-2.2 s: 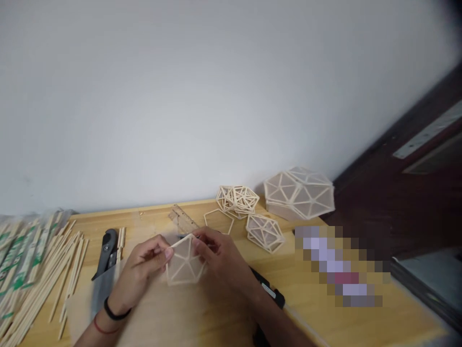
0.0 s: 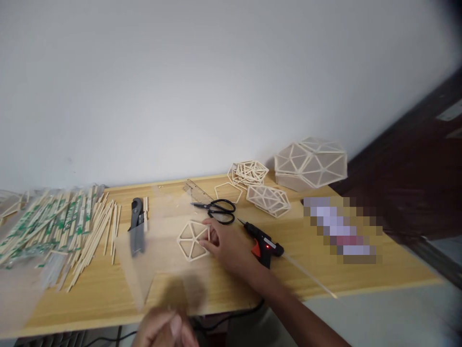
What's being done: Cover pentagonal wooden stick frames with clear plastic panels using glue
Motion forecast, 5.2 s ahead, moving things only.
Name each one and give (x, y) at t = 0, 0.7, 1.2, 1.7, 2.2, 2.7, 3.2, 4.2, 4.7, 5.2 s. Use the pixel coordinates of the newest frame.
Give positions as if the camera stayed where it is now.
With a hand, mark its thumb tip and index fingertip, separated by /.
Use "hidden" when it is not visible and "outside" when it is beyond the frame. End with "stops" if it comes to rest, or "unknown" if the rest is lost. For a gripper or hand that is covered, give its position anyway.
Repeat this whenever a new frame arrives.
bare pentagonal stick frame: (195, 240) (199, 259) (230, 264) (238, 255) (233, 257) (239, 254) (227, 265) (217, 304) (204, 309) (198, 331)
large translucent plastic sheet: (170, 255) (170, 255) (176, 260) (169, 246) (153, 236) (156, 264) (163, 275) (180, 305) (178, 295) (177, 287)
right hand: (203, 242)/(200, 225) (213, 255)/(207, 247) (251, 263)/(249, 256) (260, 258)/(256, 251) (256, 261)/(252, 254) (261, 261)/(259, 251) (247, 266)/(246, 260) (232, 284)/(232, 279) (220, 298)/(231, 304) (218, 327)/(229, 337)

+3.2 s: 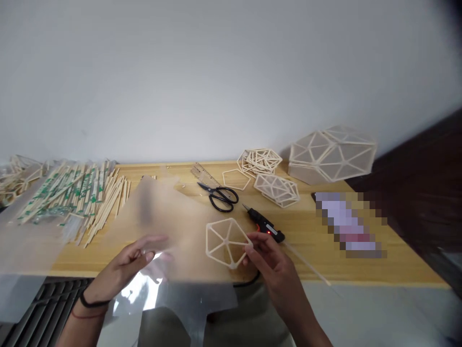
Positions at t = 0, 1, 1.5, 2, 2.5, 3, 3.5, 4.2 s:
bare pentagonal stick frame: (227, 242) (214, 272) (202, 274) (195, 291) (187, 291) (187, 286) (186, 284) (181, 286)
large translucent plastic sheet: (167, 242) (182, 267) (180, 259) (178, 254) (175, 255) (176, 253) stops
right hand: (246, 244)/(246, 240) (230, 257)/(230, 254) (218, 267)/(227, 274) (213, 290)/(221, 300) (204, 311)/(206, 282) (203, 307)/(204, 284) (202, 305)/(203, 282) (240, 293)/(235, 297)

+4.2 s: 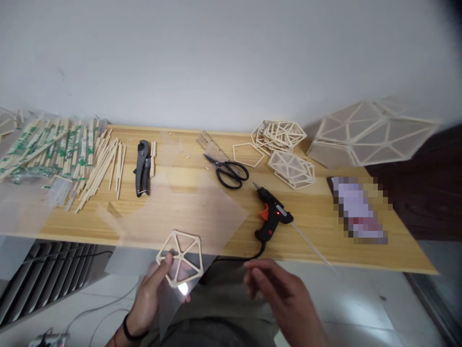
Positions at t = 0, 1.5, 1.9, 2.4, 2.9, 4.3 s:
bare pentagonal stick frame: (180, 256) (183, 262) stops
black scissors: (227, 171) (201, 212) (190, 226) (199, 231) hidden (204, 245)
left hand: (173, 253)/(182, 272) (181, 276)/(189, 261) (182, 273)/(191, 261) (182, 272)/(192, 265) (184, 271)/(195, 262) (186, 268)/(197, 265)
right hand: (242, 268)/(235, 269) (198, 220)/(198, 202) (190, 234)/(185, 214) (194, 242)/(191, 222) unknown

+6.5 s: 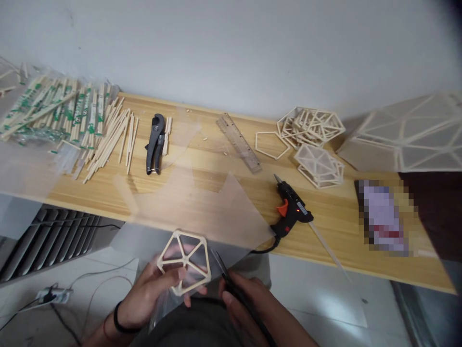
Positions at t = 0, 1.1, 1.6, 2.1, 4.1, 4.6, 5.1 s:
bare pentagonal stick frame: (185, 260) (188, 266) (189, 267) (194, 274) (193, 282) (192, 283) (194, 279)
large translucent plastic sheet: (193, 220) (195, 221) (195, 221) (202, 217) (209, 217) (207, 217) (209, 210)
black scissors: (235, 291) (233, 288) (230, 287) (232, 281) (260, 269) (259, 268) (256, 257)
left hand: (189, 267)/(194, 239) (191, 274)/(201, 249) (192, 273)/(205, 255) (196, 282)/(210, 268) (186, 301)/(217, 264) (183, 304)/(213, 277) (188, 302)/(222, 272)
right hand: (223, 287)/(222, 303) (222, 282)/(210, 293) (213, 275)/(222, 303) (214, 272)/(215, 298) (238, 272)/(249, 286) (238, 284)/(258, 279) (236, 272)/(254, 265)

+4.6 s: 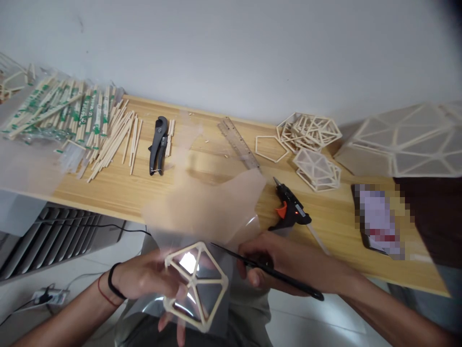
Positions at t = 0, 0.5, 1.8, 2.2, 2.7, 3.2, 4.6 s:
bare pentagonal stick frame: (193, 281) (196, 277) (187, 210) (180, 212) (159, 226) (196, 140) (227, 157)
large translucent plastic sheet: (208, 218) (210, 210) (213, 194) (215, 200) (219, 211) stops
black scissors: (258, 267) (256, 256) (218, 179) (209, 180) (210, 166) (258, 148) (264, 156)
small translucent plastic panel: hidden hidden hidden hidden (158, 234) (195, 133) (226, 154)
left hand: (185, 302)/(214, 276) (190, 298)/(223, 271) (175, 220)/(198, 229) (166, 218)/(178, 228) (144, 233)/(176, 238) (202, 148)/(215, 135) (232, 158)/(226, 160)
right hand: (238, 281)/(258, 279) (237, 270)/(254, 265) (199, 197)/(219, 195) (188, 195)/(210, 193) (190, 179)/(211, 181) (232, 143)/(227, 149) (245, 150)/(251, 158)

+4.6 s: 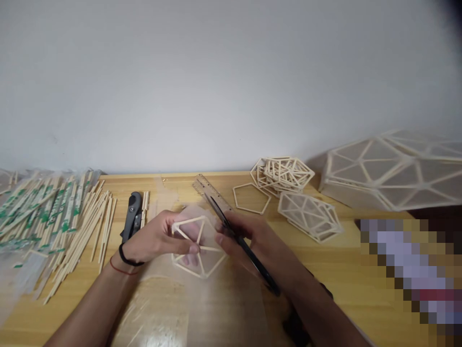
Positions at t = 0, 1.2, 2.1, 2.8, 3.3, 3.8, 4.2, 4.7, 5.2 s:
bare pentagonal stick frame: (198, 246) (184, 228) (181, 229) (179, 229) (185, 235) (184, 234) (190, 241) (189, 240) (191, 247)
black scissors: (237, 239) (241, 248) (237, 246) (233, 242) (235, 246) (229, 243) (231, 246) (229, 242) (227, 243)
small translucent plastic panel: (196, 242) (183, 224) (180, 225) (178, 225) (184, 231) (183, 231) (188, 238) (188, 237) (189, 244)
left hand: (202, 250)/(199, 247) (186, 231)/(188, 224) (183, 231)/(185, 225) (183, 230)/(185, 224) (189, 237)/(190, 230) (188, 235)/(190, 228) (194, 244)/(194, 241) (194, 242)/(194, 240) (197, 250)/(196, 248)
right hand: (215, 234)/(224, 242) (210, 245)/(216, 248) (206, 246)/(224, 257) (207, 250)/(220, 255) (205, 250)/(223, 256) (203, 251)/(225, 258) (203, 254)/(212, 258) (201, 248)/(217, 258) (203, 250)/(223, 259)

